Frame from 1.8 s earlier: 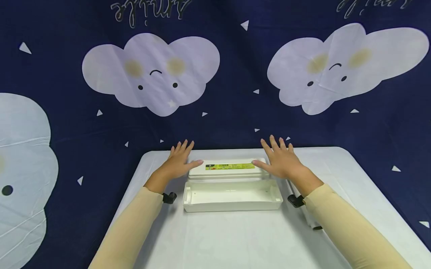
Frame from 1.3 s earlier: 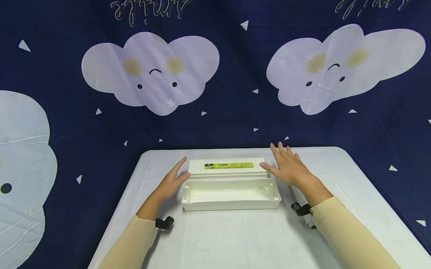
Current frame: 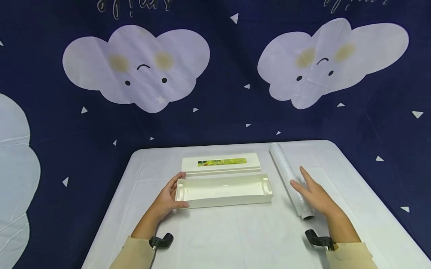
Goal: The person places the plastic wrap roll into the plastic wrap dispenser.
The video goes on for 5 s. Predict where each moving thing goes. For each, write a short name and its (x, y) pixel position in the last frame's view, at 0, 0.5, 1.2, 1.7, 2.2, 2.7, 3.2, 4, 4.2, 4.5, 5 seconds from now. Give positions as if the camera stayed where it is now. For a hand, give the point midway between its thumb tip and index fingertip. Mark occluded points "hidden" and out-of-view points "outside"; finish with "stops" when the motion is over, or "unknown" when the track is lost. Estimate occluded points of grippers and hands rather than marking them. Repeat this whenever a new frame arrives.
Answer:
roll of clear plastic wrap: (289, 179) (289, 179) (289, 179) (287, 178) (289, 177) (288, 174) (285, 166) (260, 157) (255, 159) (248, 159) (238, 165)
right hand: (297, 174) (296, 185) (294, 185) (294, 185) (295, 185) (295, 183) (295, 173) (277, 169) (273, 171) (266, 170) (260, 175)

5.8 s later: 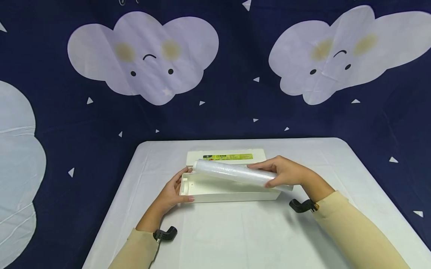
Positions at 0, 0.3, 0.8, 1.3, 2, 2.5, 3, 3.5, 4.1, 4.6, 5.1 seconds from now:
roll of clear plastic wrap: (242, 175) (238, 177) (234, 180) (231, 183) stops
right hand: (258, 178) (254, 180) (250, 182) (247, 184) stops

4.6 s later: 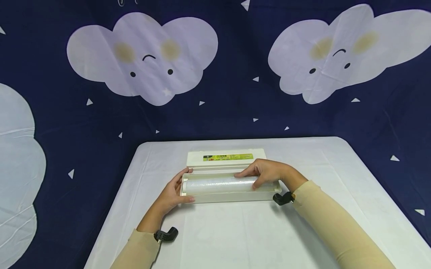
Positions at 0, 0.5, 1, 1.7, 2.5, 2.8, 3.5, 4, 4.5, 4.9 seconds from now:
right hand: (245, 185) (245, 185) (245, 184) (246, 182) (258, 166) (261, 165) (268, 174) (270, 176) (273, 179) (273, 181)

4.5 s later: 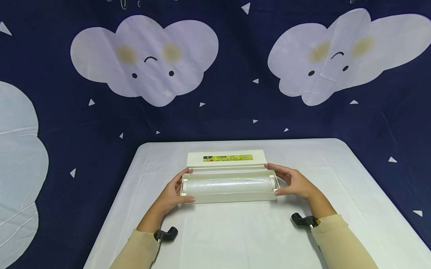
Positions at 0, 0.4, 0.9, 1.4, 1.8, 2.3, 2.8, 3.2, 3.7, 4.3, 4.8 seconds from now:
left hand: (192, 185) (192, 184) (192, 185) (190, 183) (185, 175) (179, 159) (185, 154) (190, 156) (193, 159) stops

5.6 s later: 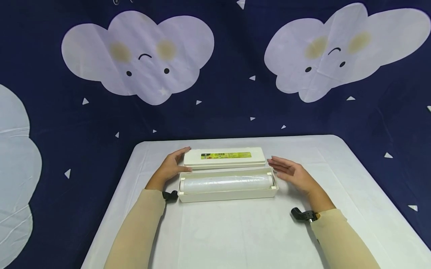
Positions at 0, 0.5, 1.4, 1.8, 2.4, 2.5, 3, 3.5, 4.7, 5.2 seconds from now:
white dispenser lid with yellow-green label: (225, 157) (225, 157) (225, 157) (225, 157) (225, 154) (225, 154) (224, 152) (225, 157) (227, 175) (228, 177)
right hand: (275, 167) (267, 153) (258, 154) (258, 155) (260, 151) (260, 151) (260, 149) (264, 154) (267, 172) (268, 174)

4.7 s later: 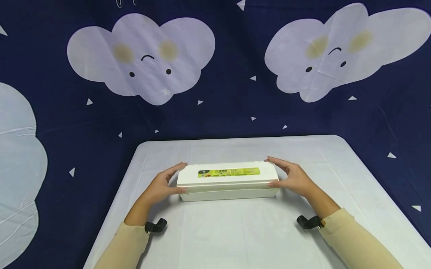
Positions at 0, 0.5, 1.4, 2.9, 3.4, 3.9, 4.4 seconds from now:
left hand: (187, 178) (187, 180) (186, 183) (187, 181) (188, 178) (184, 164) (191, 156)
right hand: (268, 171) (269, 174) (269, 176) (272, 174) (273, 171) (272, 168) (268, 155)

